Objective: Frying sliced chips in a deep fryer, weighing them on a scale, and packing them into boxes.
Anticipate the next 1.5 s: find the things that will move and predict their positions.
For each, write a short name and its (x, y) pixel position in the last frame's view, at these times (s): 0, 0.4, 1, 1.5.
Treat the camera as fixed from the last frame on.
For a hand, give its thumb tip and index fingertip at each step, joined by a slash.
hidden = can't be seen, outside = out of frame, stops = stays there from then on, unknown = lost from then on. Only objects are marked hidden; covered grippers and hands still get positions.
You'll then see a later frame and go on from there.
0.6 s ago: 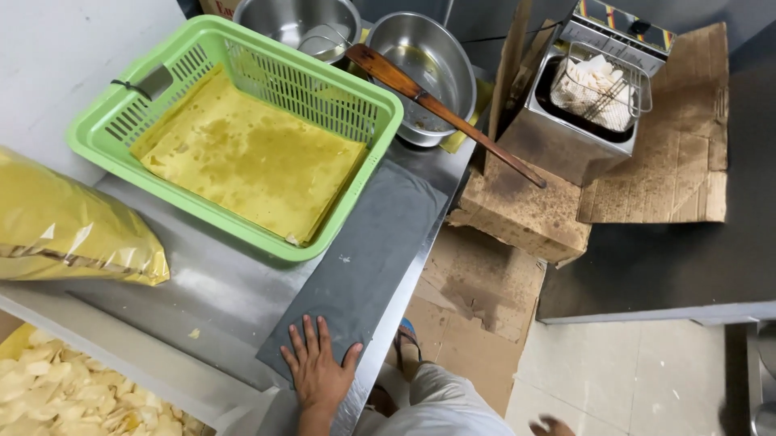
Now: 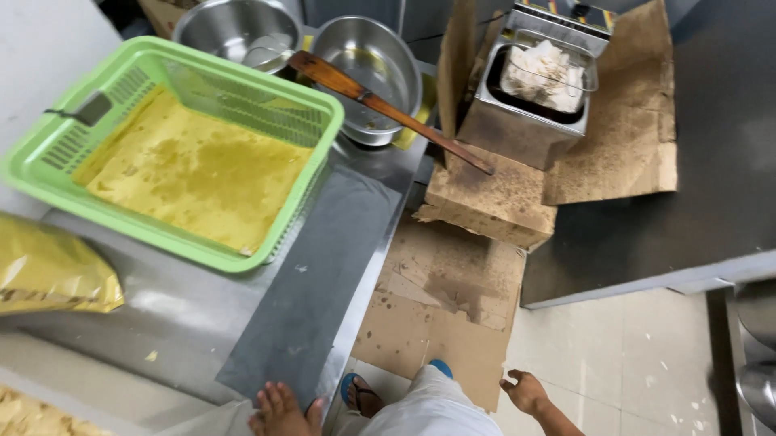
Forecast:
left hand: (319, 394)/(277, 386) (331, 370)/(304, 370) (333, 378)/(295, 366) (375, 338)/(360, 338)
right hand: (500, 378)/(509, 373) (556, 424)/(564, 424) (569, 402)/(571, 401) (542, 365)/(542, 361)

